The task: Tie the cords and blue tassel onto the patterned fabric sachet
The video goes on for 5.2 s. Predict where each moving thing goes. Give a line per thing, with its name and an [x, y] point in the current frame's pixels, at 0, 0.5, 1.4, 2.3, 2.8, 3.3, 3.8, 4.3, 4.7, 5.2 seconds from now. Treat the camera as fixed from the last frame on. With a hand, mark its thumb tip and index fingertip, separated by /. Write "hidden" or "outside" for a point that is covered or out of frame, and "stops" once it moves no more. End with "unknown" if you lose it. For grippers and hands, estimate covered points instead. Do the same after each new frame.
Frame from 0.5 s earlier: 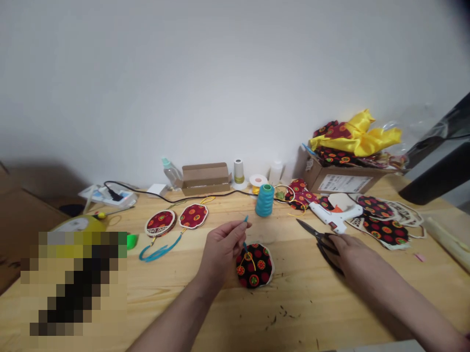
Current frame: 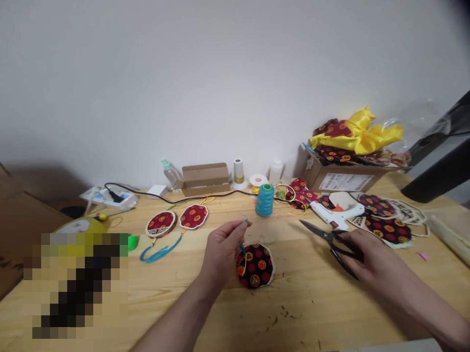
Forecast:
black scissors: [334, 242] [283, 232] [279, 240] [279, 240] [327, 236] [338, 243] [350, 252] stops
blue tassel with yellow cord: [242, 245] [243, 249] [244, 252] [245, 258] [240, 248] [237, 230] [241, 229] [239, 228] [250, 237] [260, 236]
left hand: [246, 223]/[251, 224] [247, 222]/[252, 225] [252, 227]/[256, 230] [254, 232]/[257, 239] [241, 219]/[246, 221] [232, 215]/[240, 215] [236, 216]/[245, 216] [235, 217]/[246, 216] [245, 228]/[249, 209] [262, 238]/[271, 227]
right hand: [338, 251]/[334, 245] [271, 242]/[278, 234] [270, 251]/[282, 251] [271, 255]/[286, 247] [323, 245]/[333, 244] unknown

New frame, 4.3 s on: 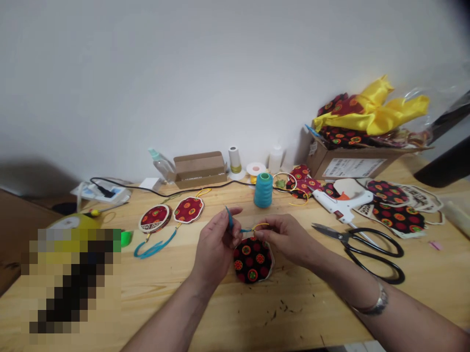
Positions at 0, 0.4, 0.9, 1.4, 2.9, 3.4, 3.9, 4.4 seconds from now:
blue tassel with yellow cord: [233, 223] [246, 232] [256, 231] [256, 233] [254, 237] stops
left hand: [228, 212]/[240, 210] [238, 223]/[242, 203] [257, 234]/[268, 221] [257, 234]/[265, 227] [256, 231]/[264, 233] [257, 231]/[259, 235] stops
right hand: [256, 234]/[254, 240] [258, 232]/[257, 239] [264, 236]/[262, 244] [263, 231]/[260, 237] [257, 223]/[262, 228] [258, 223]/[263, 227] [254, 226]/[260, 231] [255, 226]/[262, 233]

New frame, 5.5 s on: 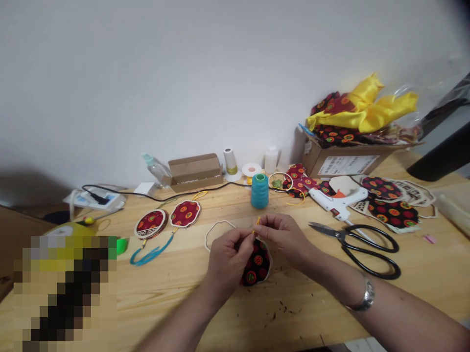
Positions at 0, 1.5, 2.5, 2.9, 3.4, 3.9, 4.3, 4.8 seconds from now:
blue tassel with yellow cord: [253, 236] [251, 248] [314, 328] [295, 281] [299, 282] stops
left hand: [253, 237]/[259, 240] [255, 235]/[253, 246] [230, 216]/[232, 213] [246, 231]/[245, 231] [242, 229]/[247, 233] [233, 222]/[239, 210] [235, 221]/[238, 211] [250, 299]/[254, 228]
right hand: [253, 229]/[259, 234] [253, 228]/[258, 234] [303, 284]/[307, 289] [288, 245]/[287, 251] [261, 225]/[259, 227] [289, 197]/[285, 197] [295, 190]/[302, 197] [284, 225]/[265, 223]

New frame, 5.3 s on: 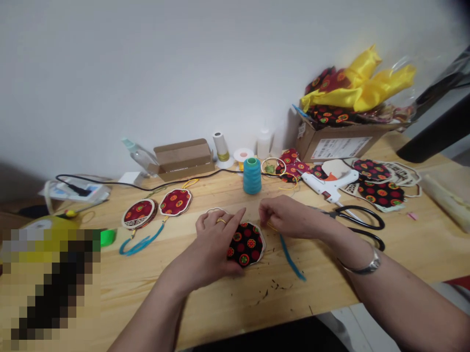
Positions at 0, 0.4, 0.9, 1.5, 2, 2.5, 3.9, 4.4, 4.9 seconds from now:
black patterned fabric sachet: [245, 244] [246, 243] [247, 244] [247, 245] [246, 247] [247, 247] [246, 236] [245, 229] [245, 229]
left hand: [240, 270]/[245, 210] [242, 265]/[245, 209] [244, 264]/[245, 209] [239, 248]/[241, 221] [239, 247]/[243, 244] [239, 246]/[244, 242] [240, 254]/[238, 206] [243, 244]/[236, 200] [244, 238]/[241, 203]
right hand: [275, 217]/[264, 222] [273, 220]/[263, 225] [272, 219]/[262, 225] [254, 235]/[247, 233] [254, 240]/[248, 239] [251, 239]/[248, 238] [257, 252]/[237, 218] [266, 216]/[256, 202] [283, 223]/[282, 227]

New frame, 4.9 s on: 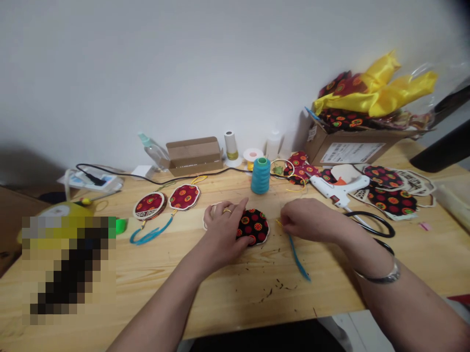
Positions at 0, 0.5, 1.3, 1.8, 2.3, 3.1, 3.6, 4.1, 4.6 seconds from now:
blue tassel with yellow cord: [295, 255] [278, 270] [273, 279] [272, 279] [275, 275] [261, 279] stops
small green thread spool: [278, 170] [278, 170] [278, 170] [278, 170] [278, 170] [278, 170] [278, 170] [281, 161] [291, 149]
left hand: [250, 236]/[248, 201] [241, 221]/[246, 197] [253, 237]/[256, 203] [254, 234]/[253, 200] [231, 208]/[233, 216] [226, 208]/[224, 194] [227, 213]/[232, 216] [228, 214]/[234, 217] [197, 198]/[177, 187]
right hand: [290, 224]/[288, 227] [272, 240]/[274, 249] [266, 242]/[271, 252] [261, 244]/[280, 249] [259, 243]/[281, 250] [294, 167]/[295, 174] [284, 163]/[279, 165] [283, 168]/[276, 163] [287, 151]/[286, 146]

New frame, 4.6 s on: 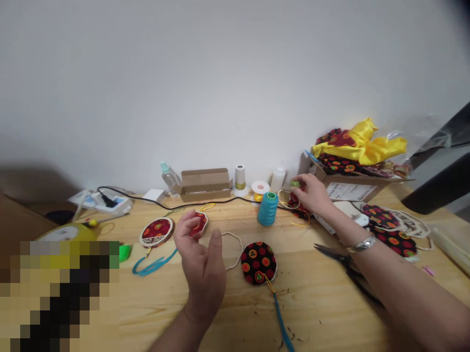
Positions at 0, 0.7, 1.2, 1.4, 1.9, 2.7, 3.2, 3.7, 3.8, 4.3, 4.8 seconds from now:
round wooden ring: [289, 198] [290, 199] [293, 198] [291, 196] [291, 191] [291, 218] [267, 249] [255, 236] [262, 239] [301, 226] [382, 211]
small green thread spool: [295, 184] [297, 179] [296, 167] [294, 167] [298, 163] [321, 186] [305, 204] hidden hidden hidden hidden
left hand: [217, 228]/[201, 217] [266, 261]/[264, 275] [266, 263]/[264, 275] [266, 262]/[264, 275] [265, 262]/[266, 269] [253, 245]/[246, 216] [254, 241]/[258, 244] [244, 232]/[246, 232] [249, 236]/[251, 235] [248, 236]/[251, 230] [243, 233]/[247, 228]
right hand: [292, 186]/[292, 180] [291, 181]/[294, 176] [292, 167]/[293, 167] [292, 164]/[293, 165] [295, 160]/[298, 161] [326, 182]/[318, 183] [309, 201]/[299, 200] unknown

